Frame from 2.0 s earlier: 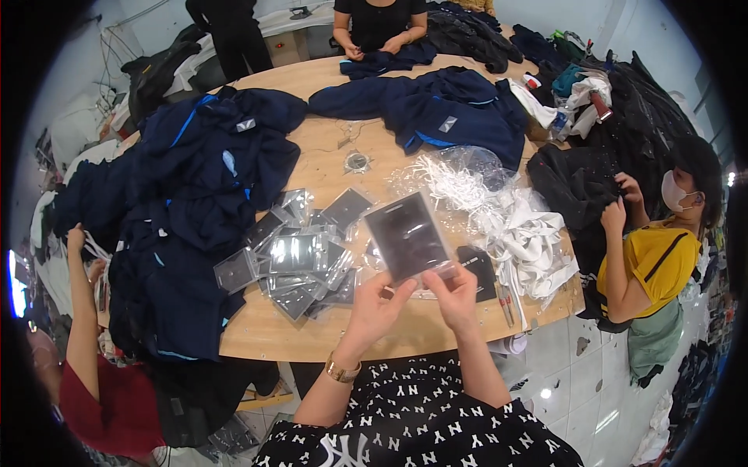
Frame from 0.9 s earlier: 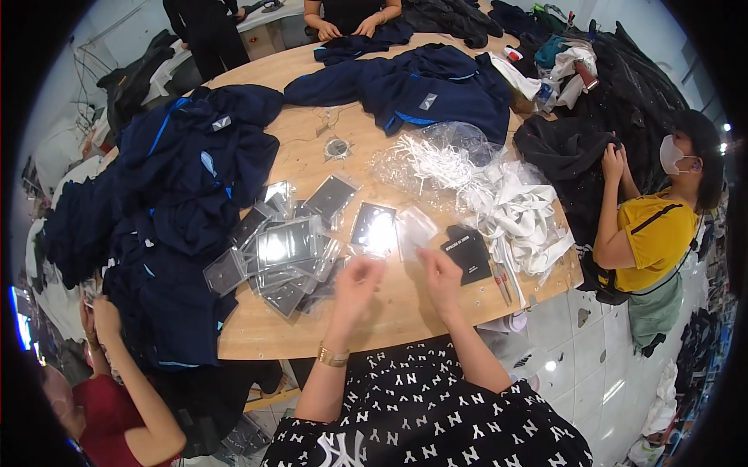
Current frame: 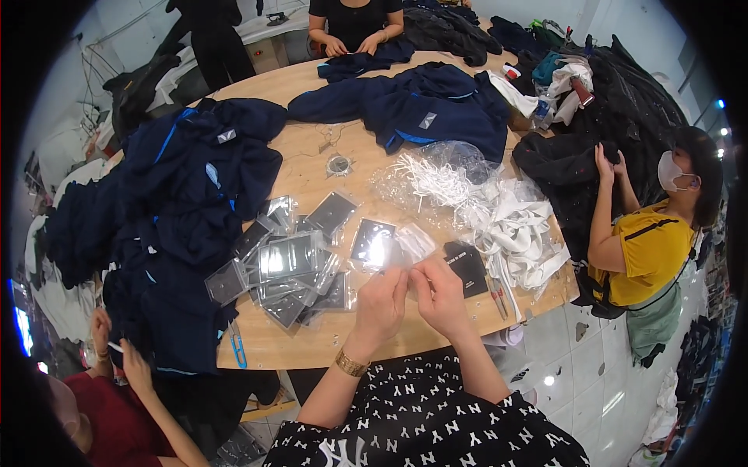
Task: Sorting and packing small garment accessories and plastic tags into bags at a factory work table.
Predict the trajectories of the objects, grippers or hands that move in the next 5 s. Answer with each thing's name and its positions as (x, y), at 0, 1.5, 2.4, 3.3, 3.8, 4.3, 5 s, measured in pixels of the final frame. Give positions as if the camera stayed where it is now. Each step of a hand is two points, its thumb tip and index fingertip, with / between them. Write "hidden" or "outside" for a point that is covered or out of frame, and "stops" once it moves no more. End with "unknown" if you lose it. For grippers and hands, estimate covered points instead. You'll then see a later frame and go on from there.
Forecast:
clear plastic zip bag: (389, 256) (350, 243) (352, 238) (349, 238) (348, 237) (338, 236) (377, 213)
black card tag: (467, 271) (461, 268) (417, 285) (416, 285) (410, 285) (398, 291) (409, 274)
left hand: (407, 276)/(401, 283) (340, 253)/(349, 259) (341, 249)/(350, 255) (361, 262)/(369, 263) (365, 261)/(371, 256) (373, 252)/(374, 248) (386, 279)/(387, 247)
right hand: (417, 273)/(417, 272) (447, 277)/(466, 256) (435, 267)/(429, 257) (428, 272)/(430, 255) (422, 275)/(426, 260) (410, 283)/(411, 264) (427, 258)/(430, 240)

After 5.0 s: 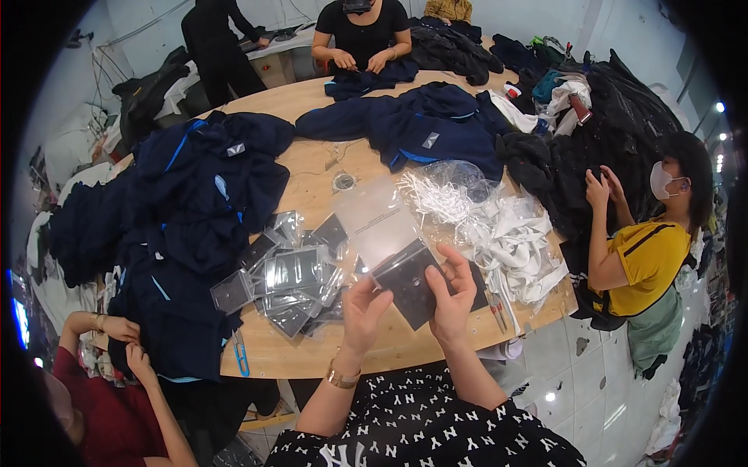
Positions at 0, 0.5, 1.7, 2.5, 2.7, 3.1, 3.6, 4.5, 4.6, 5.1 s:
clear plastic zip bag: (382, 229) (382, 235) (374, 291) (394, 258) (389, 264) (385, 266) (383, 265) (374, 251) (372, 250) (382, 258)
black card tag: (411, 286) (413, 291) (380, 312) (400, 278) (395, 269) (387, 267) (382, 265) (374, 249) (371, 248) (382, 256)
left hand: (390, 291)/(391, 261) (387, 292)/(387, 275) (373, 303)/(385, 282) (402, 312)/(402, 288) (411, 310)/(414, 295) (408, 310)/(410, 295) (404, 307)/(405, 291) (394, 292)/(397, 284) (390, 290)/(394, 282) (392, 289)/(390, 283)
right hand: (429, 271)/(432, 254) (431, 275)/(431, 253) (402, 346)/(404, 285) (414, 316)/(428, 272) (417, 304)/(433, 265) (416, 293)/(438, 251) (416, 293)/(417, 279) (413, 291)/(422, 274) (418, 285)/(421, 271) (406, 283)/(405, 288)

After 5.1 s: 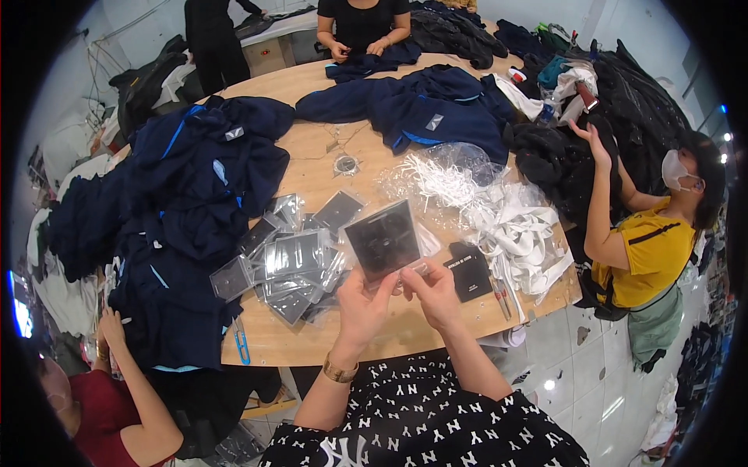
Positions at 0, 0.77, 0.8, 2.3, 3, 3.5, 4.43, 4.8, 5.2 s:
clear plastic zip bag: (383, 243) (300, 254) (297, 252) (291, 249) stops
black card tag: (383, 241) (294, 252) (292, 250) (286, 249) stops
clear plastic zip bag: (427, 241) (422, 243) (421, 242) (371, 256) (386, 256) (387, 258) (384, 249) (354, 251) (357, 246)
left hand: (394, 275)/(392, 268) (316, 269)/(334, 275) (319, 270)/(338, 276) (391, 265)/(393, 277) (401, 279)/(390, 286) (383, 269)/(380, 269) (372, 253)/(381, 256) (352, 251)/(353, 254) (349, 246)/(355, 251)
right hand: (409, 268)/(408, 273) (406, 256)/(423, 248) (409, 260)/(425, 252) (406, 277)/(405, 274) (416, 267)/(419, 260) (407, 270)/(412, 253) (395, 273)/(395, 272) (448, 280)/(468, 261) (487, 258)/(484, 259)

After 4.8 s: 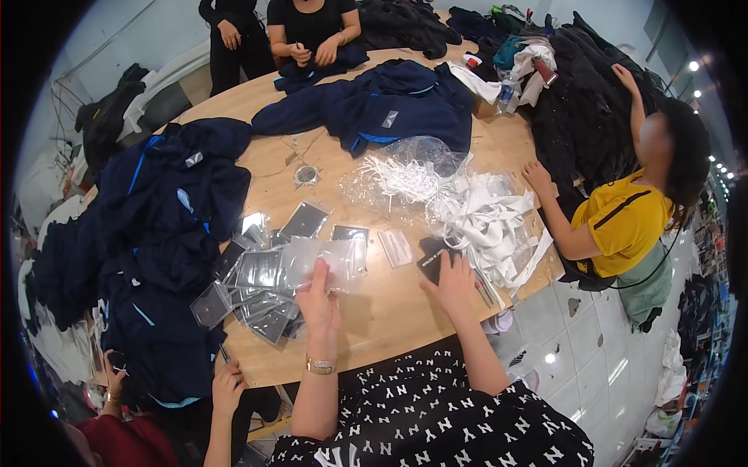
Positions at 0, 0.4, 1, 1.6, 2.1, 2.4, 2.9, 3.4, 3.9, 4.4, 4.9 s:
clear plastic zip bag: (321, 264) (324, 259) (323, 245) (318, 235) (320, 228) (313, 225) (319, 217) (320, 218) (346, 199) (321, 226) (333, 223)
black card tag: (438, 263) (446, 261) (384, 291) (372, 290) (370, 289) (366, 284) (369, 277) (373, 273) (382, 264) (366, 285) (361, 291)
left hand: (323, 263)/(325, 265) (319, 258)/(326, 262) (330, 258)/(336, 255) (344, 244)/(351, 243) (357, 243)/(359, 238) (349, 234)/(352, 233) (353, 224)/(358, 223) (363, 233)/(365, 228) (367, 269)/(359, 234) (372, 273)/(363, 255) (346, 277)/(359, 258)
right hand: (425, 276)/(443, 255) (460, 251)/(458, 252) (406, 269)/(399, 259) (393, 274)/(386, 262) (389, 270)/(381, 259) (386, 265)/(374, 258) (386, 257)/(373, 248) (388, 252)/(381, 238) (402, 238)/(396, 217) (387, 255)/(382, 228) (386, 288)/(383, 244)

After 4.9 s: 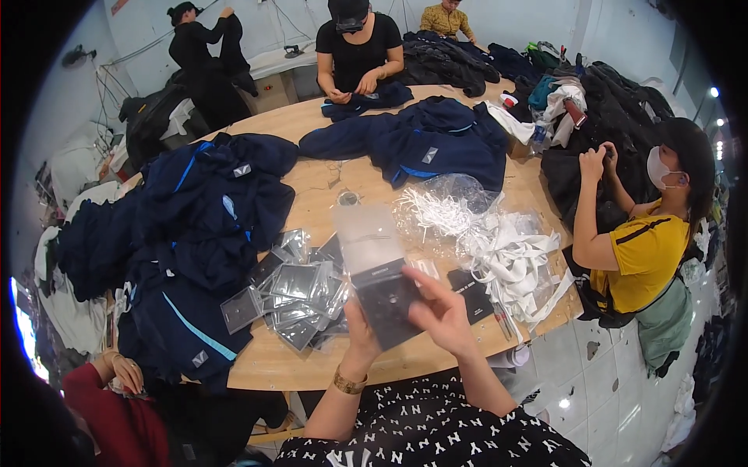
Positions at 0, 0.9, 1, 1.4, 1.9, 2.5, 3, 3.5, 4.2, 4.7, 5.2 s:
clear plastic zip bag: (370, 245) (383, 242) (383, 243) (384, 259) (382, 263) (381, 266) (385, 262) (377, 265) (361, 273) (298, 286) (299, 281)
black card tag: (390, 305) (398, 302) (396, 301) (391, 300) (389, 280) (383, 266) (385, 260) (376, 262) (357, 269) (292, 286) (293, 281)
clear plastic zip bag: hidden hidden hidden hidden hidden hidden hidden hidden hidden (424, 272) (387, 288)
left hand: (376, 295)/(390, 279) (396, 307)/(391, 291) (393, 306)/(389, 287) (405, 312)/(403, 291) (409, 316)/(410, 296) (407, 307)/(410, 292) (406, 311)/(405, 297) (395, 301)/(393, 295) (377, 307)/(378, 316) (290, 304)/(313, 320) (374, 298)/(390, 303)
right hand: (412, 307)/(413, 268) (398, 348)/(413, 281) (398, 347)/(411, 281) (403, 347)/(407, 283) (410, 324)/(424, 274) (413, 299)/(437, 248) (418, 292)/(444, 245) (419, 287)/(416, 293) (395, 297)/(393, 298) (409, 293)/(419, 271) (408, 297)/(409, 289)

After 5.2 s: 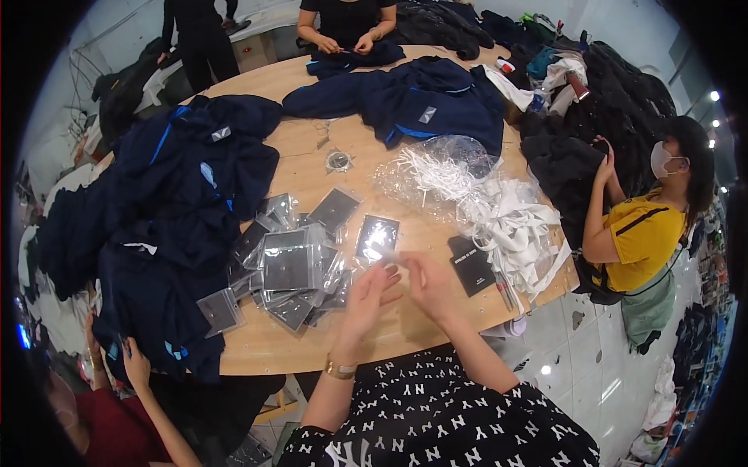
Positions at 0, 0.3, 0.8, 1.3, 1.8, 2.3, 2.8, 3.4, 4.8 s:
clear plastic zip bag: (389, 256) (384, 259) (380, 259) (390, 261) (362, 258) (373, 267) (379, 267) stops
left hand: (376, 268)/(392, 272) (366, 267)/(385, 267) (375, 273)/(380, 260) (366, 273)/(373, 270) (386, 268)/(384, 274) (385, 273)/(382, 286) (400, 283)/(391, 288) (382, 273)/(377, 268) (376, 265)/(378, 256)
right hand: (412, 266)/(412, 257) (402, 268)/(405, 258) (398, 286)/(399, 276) (427, 257)/(417, 259) (396, 278)/(392, 275) (398, 281)/(396, 279) (400, 278)/(401, 264) (388, 279)/(389, 274) (388, 279)/(390, 279)

